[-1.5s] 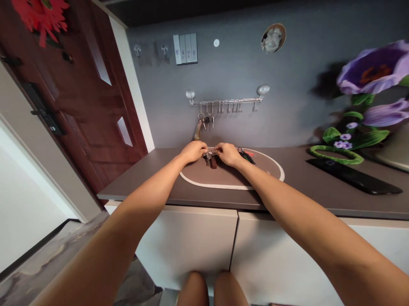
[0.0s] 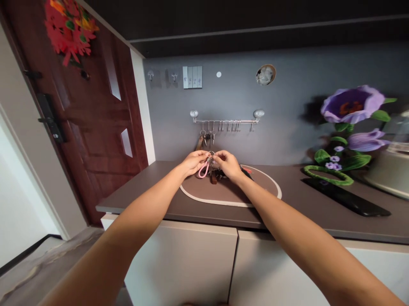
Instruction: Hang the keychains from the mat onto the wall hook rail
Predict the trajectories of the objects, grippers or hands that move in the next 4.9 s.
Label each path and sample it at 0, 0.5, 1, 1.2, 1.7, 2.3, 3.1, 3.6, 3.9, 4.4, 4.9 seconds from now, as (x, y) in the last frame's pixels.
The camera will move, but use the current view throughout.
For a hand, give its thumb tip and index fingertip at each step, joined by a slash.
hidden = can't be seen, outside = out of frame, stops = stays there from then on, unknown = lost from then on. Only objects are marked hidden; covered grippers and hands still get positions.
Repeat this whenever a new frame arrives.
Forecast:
keychain with pink loop strap: (205, 168) (212, 164) (217, 145) (215, 141) (213, 141) (215, 144) stops
left hand: (209, 155)/(209, 154) (213, 156)/(214, 156) (207, 158)/(209, 162) (207, 158)/(209, 162) (207, 158)/(209, 162) (204, 158)/(207, 161) (204, 167)/(207, 167) (202, 171)/(203, 171) (203, 168)/(203, 169) (206, 163)/(206, 165) (207, 158)/(207, 160)
right hand: (214, 157)/(214, 157) (219, 153)/(220, 156) (225, 135)/(225, 137) (223, 131)/(223, 132) (222, 131)/(221, 133) (225, 135)/(223, 137) (217, 164)/(214, 165) (214, 166)/(211, 167) (213, 167)/(211, 168) (212, 167)/(210, 168) (211, 162)/(210, 162)

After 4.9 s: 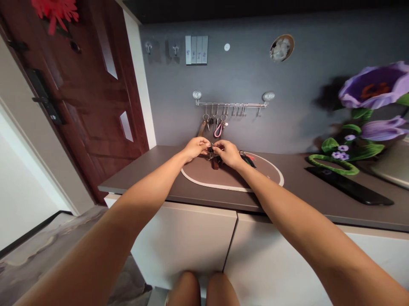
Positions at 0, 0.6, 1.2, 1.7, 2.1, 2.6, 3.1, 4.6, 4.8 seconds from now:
black-headed key on ring: (210, 150) (212, 150) (219, 142) (228, 118) (228, 121) stops
left hand: (210, 144)/(210, 145) (212, 144)/(212, 145) (211, 148)/(212, 152) (211, 150)/(213, 154) (211, 150)/(213, 154) (210, 151)/(212, 155) (211, 151)/(213, 153) (209, 157)/(210, 159) (206, 154)/(207, 157)
right hand: (214, 148)/(213, 148) (215, 145)/(214, 147) (223, 137)/(221, 140) (232, 115)/(231, 116) (231, 115)/(230, 115) (231, 120)/(231, 120) (231, 124)/(231, 120) (222, 152)/(218, 151) (222, 152)/(218, 151)

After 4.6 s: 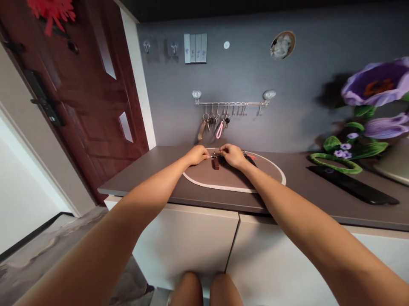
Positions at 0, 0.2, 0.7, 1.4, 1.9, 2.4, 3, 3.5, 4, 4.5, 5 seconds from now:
small silver key bunch: (212, 156) (210, 155) (211, 148) (213, 141) (215, 141) (216, 142) (219, 139) (224, 141) (235, 127) (232, 120) (233, 124)
left hand: (209, 157)/(210, 160) (206, 154)/(207, 157) (204, 145)/(206, 150) (207, 138)/(211, 139) (210, 138)/(213, 141) (210, 138)/(212, 140) (211, 139)/(212, 144) (220, 149)/(219, 152) (216, 149)/(218, 153) stops
right hand: (222, 152)/(219, 151) (223, 152)/(219, 151) (221, 151)/(218, 150) (218, 144)/(216, 140) (217, 143)/(217, 144) (218, 144)/(217, 143) (225, 136)/(223, 138) (227, 135)/(225, 139) (239, 121)/(238, 123) (238, 112)/(236, 114) (238, 117)/(235, 118)

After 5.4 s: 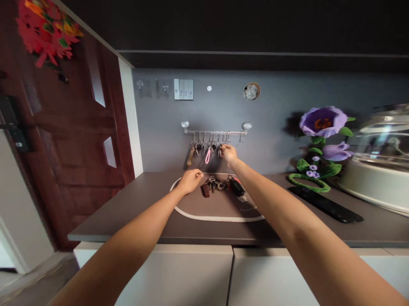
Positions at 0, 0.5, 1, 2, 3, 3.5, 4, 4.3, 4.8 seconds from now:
keychain with brown leather fob: (205, 190) (205, 190) (205, 190) (206, 181) (208, 177) (205, 176) (212, 178) (218, 179) (222, 176)
left hand: (202, 175)/(203, 178) (206, 178)/(204, 182) (210, 180)/(206, 184) (205, 167)/(207, 167) (207, 162)/(211, 163) (205, 161)/(207, 163) (212, 166)/(213, 167) (218, 170)/(217, 172) (212, 170)/(214, 174)

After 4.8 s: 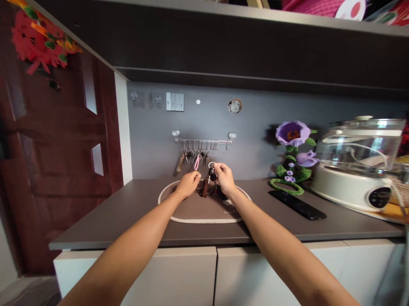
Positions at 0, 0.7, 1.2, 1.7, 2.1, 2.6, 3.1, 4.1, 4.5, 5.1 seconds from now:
keychain with brown leather fob: (208, 181) (212, 159) (210, 161) stops
left hand: (200, 175)/(202, 179) (199, 175)/(200, 180) (199, 175)/(200, 180) (198, 176)/(199, 180) (197, 176)/(199, 180) (199, 182)/(200, 182) (198, 191)/(196, 192) (198, 177)/(198, 177) (198, 174)/(198, 174) (201, 174)/(200, 175)
right hand: (215, 163)/(213, 167) (217, 145)/(215, 149) (215, 148)/(213, 152) (214, 150)/(213, 153) (216, 155)/(216, 151) (211, 171)/(208, 169) (210, 180)/(205, 179) (206, 178)/(203, 175) stops

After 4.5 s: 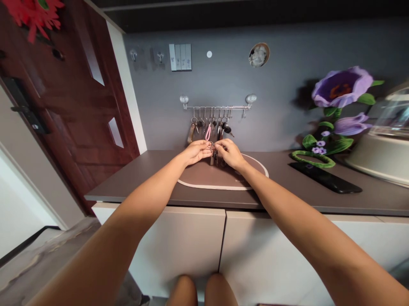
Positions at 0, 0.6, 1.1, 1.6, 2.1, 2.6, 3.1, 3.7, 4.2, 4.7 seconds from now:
dark metal key bunch: (214, 155) (214, 155) (213, 154) (221, 148) (230, 126) (230, 126) (229, 129) stops
left hand: (210, 144)/(210, 144) (213, 143)/(212, 144) (215, 142)/(214, 142) (215, 141)/(215, 146) (217, 147)/(218, 152) (216, 147)/(217, 152) (216, 147)/(216, 152) (216, 149)/(218, 150) (225, 153)/(226, 151) (229, 159)/(223, 165)
right hand: (217, 145)/(214, 146) (217, 145)/(216, 147) (217, 143)/(216, 146) (223, 137)/(223, 140) (235, 118)/(236, 120) (234, 116)/(231, 118) unknown

